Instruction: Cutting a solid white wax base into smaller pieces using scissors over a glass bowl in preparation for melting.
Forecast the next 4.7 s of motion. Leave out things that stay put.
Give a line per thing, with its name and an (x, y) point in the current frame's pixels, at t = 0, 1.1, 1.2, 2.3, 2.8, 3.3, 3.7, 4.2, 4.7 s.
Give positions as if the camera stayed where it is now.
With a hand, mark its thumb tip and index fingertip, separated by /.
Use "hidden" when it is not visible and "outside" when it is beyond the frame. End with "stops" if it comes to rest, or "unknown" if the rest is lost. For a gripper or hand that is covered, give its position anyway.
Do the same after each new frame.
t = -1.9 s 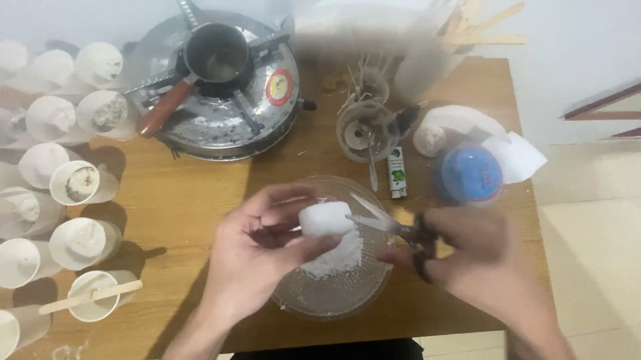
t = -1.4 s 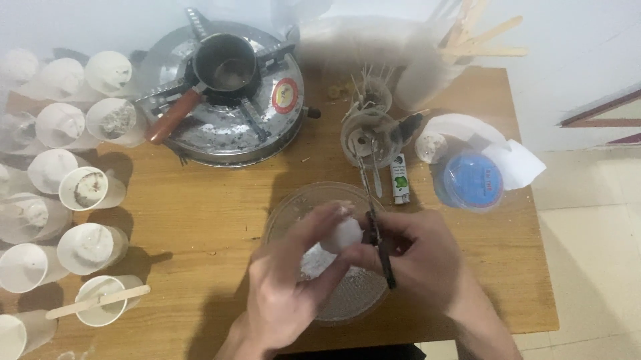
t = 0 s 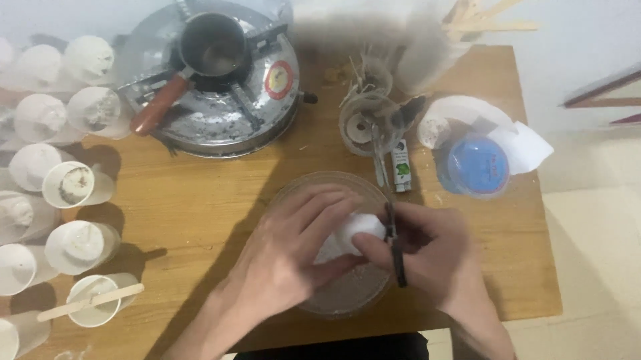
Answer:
white wax block: (362, 233) (334, 232) (333, 232) (330, 228) (323, 199) (318, 213) (317, 206) (314, 201) (307, 202)
black-handled scissors: (390, 220) (398, 273) (400, 273) (402, 275) (392, 219) (390, 249) (386, 244) (378, 240) (370, 240)
left hand: (371, 257)/(360, 206) (332, 247)/(329, 210) (333, 249)/(328, 208) (293, 221)/(329, 210) (311, 201)/(320, 177) (297, 212)/(315, 194) (291, 220)/(320, 183) (323, 230)/(325, 180) (324, 225)/(318, 183)
right hand: (356, 240)/(382, 246) (372, 299)/(423, 306) (373, 300)/(418, 307) (372, 293)/(428, 303) (366, 249)/(426, 250) (362, 268)/(419, 281) (362, 268)/(418, 275) (350, 265)/(414, 261) (342, 256)/(410, 258)

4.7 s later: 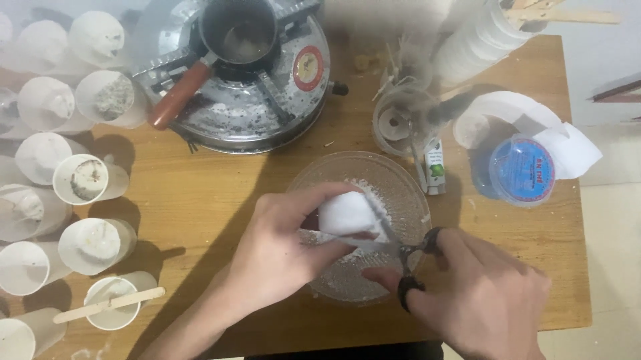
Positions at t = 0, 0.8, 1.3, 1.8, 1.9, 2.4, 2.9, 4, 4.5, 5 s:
black-handled scissors: (404, 250) (403, 255) (412, 258) (413, 255) (410, 254) (406, 250) (407, 248) (410, 250) stops
left hand: (365, 241)/(359, 194) (362, 239)/(351, 194) (366, 245)/(357, 205) (367, 247)/(352, 200) (368, 248)/(356, 203) (369, 253)/(361, 206) (352, 239)/(352, 193) (370, 266)/(352, 231) (376, 261)/(369, 224) (366, 252)/(355, 223)
right hand: (372, 265)/(448, 273) (375, 273)/(446, 286) (386, 263)/(449, 293) (387, 262)/(451, 284) (390, 256)/(457, 284) (379, 257)/(454, 272) (378, 256)/(453, 272) (386, 250)/(458, 273) stops

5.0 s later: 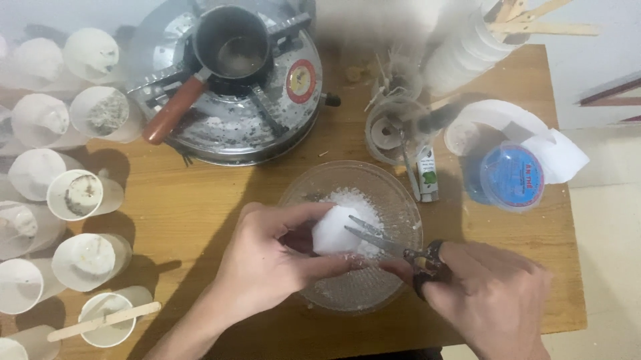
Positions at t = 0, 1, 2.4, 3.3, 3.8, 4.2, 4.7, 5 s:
black-handled scissors: (410, 255) (401, 256) (405, 260) (403, 254) (404, 255) (405, 252) (404, 246) (398, 250)
left hand: (362, 263)/(351, 233) (357, 268)/(359, 231) (353, 269)/(353, 224) (351, 266)/(348, 222) (351, 264)/(346, 212) (353, 262)/(348, 212) (358, 264)/(352, 226) (356, 254)/(344, 216)
right hand: (387, 259)/(454, 284) (375, 272)/(447, 277) (394, 262)/(451, 292) (376, 267)/(449, 272) (378, 259)/(454, 276) (385, 253)/(456, 283) (386, 251)/(453, 282) (373, 273)/(444, 271)

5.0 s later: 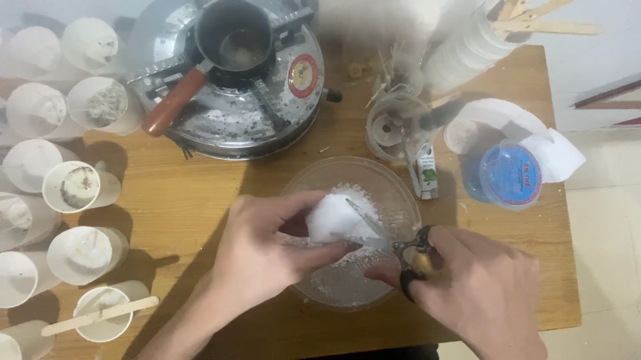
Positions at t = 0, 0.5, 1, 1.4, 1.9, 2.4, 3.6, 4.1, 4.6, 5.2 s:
white wax block: (334, 218) (335, 219) (337, 217) (339, 220) (334, 216) (337, 216) (339, 219) (336, 212) (341, 216) (347, 223)
black-handled scissors: (398, 246) (404, 254) (405, 254) (411, 256) (410, 258) (417, 256) (409, 254) (415, 251) (415, 250) (427, 253)
left hand: (358, 248)/(346, 210) (353, 243)/(342, 208) (346, 238)/(332, 196) (352, 235)/(332, 196) (348, 233)/(329, 191) (348, 233)/(332, 193) (349, 237)/(333, 197) (329, 223)/(328, 190) (339, 225)/(334, 194) (349, 237)/(339, 198)
right hand: (373, 269)/(444, 267) (383, 272)/(446, 272) (385, 267)/(448, 281) (385, 267)/(447, 288) (386, 265)/(447, 296) (396, 264)/(452, 289) (384, 269)/(445, 273) (395, 260)/(458, 285) (391, 257)/(457, 283) (394, 270)/(450, 263)

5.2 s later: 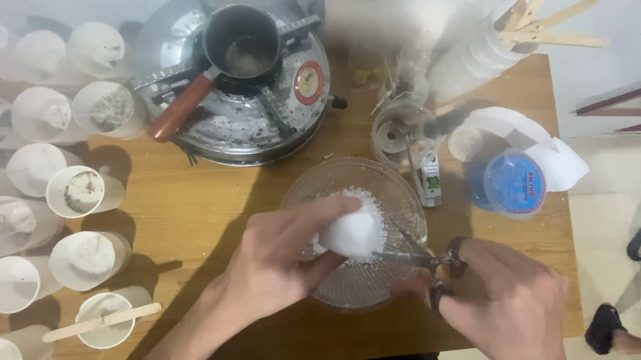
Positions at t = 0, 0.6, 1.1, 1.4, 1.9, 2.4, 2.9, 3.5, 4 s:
white wax block: (353, 233) (353, 241) (358, 246) (348, 239) (346, 237) (351, 252) (355, 245) stops
black-handled scissors: (431, 262) (411, 264) (412, 263) (416, 258) (414, 262) (418, 273) (414, 266) stops
left hand: (354, 246)/(346, 208) (350, 254)/(352, 220) (355, 249)/(355, 225) (346, 243)/(347, 213) (342, 246)/(347, 213) (352, 262)/(352, 225) (357, 259)/(356, 218) (349, 255)/(349, 213) (349, 254)/(354, 216)
right hand: (397, 279)/(455, 272) (383, 278)/(452, 289) (383, 284)/(450, 280) (392, 269)/(453, 281) (393, 275)/(453, 289) (390, 286)/(461, 296) (391, 273)/(457, 288) (409, 278)/(468, 284) (428, 283)/(461, 279)

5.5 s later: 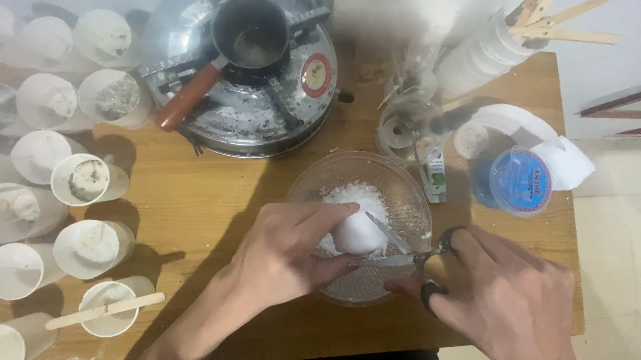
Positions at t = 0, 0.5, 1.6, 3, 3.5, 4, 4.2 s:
white wax block: (358, 231) (355, 233) (345, 220) (344, 220) (344, 217) (349, 229) (346, 221)
left hand: (361, 256)/(349, 214) (366, 257)/(358, 238) (354, 240)/(339, 227) (360, 243)/(341, 236) (358, 238)/(335, 233) (360, 250)/(345, 222) (358, 242)/(345, 219)
right hand: (392, 276)/(460, 266) (388, 265)/(467, 277) (396, 259)/(472, 279) (397, 265)/(470, 278) (395, 264)/(467, 287) (385, 275)/(459, 274) (395, 265)/(466, 286)

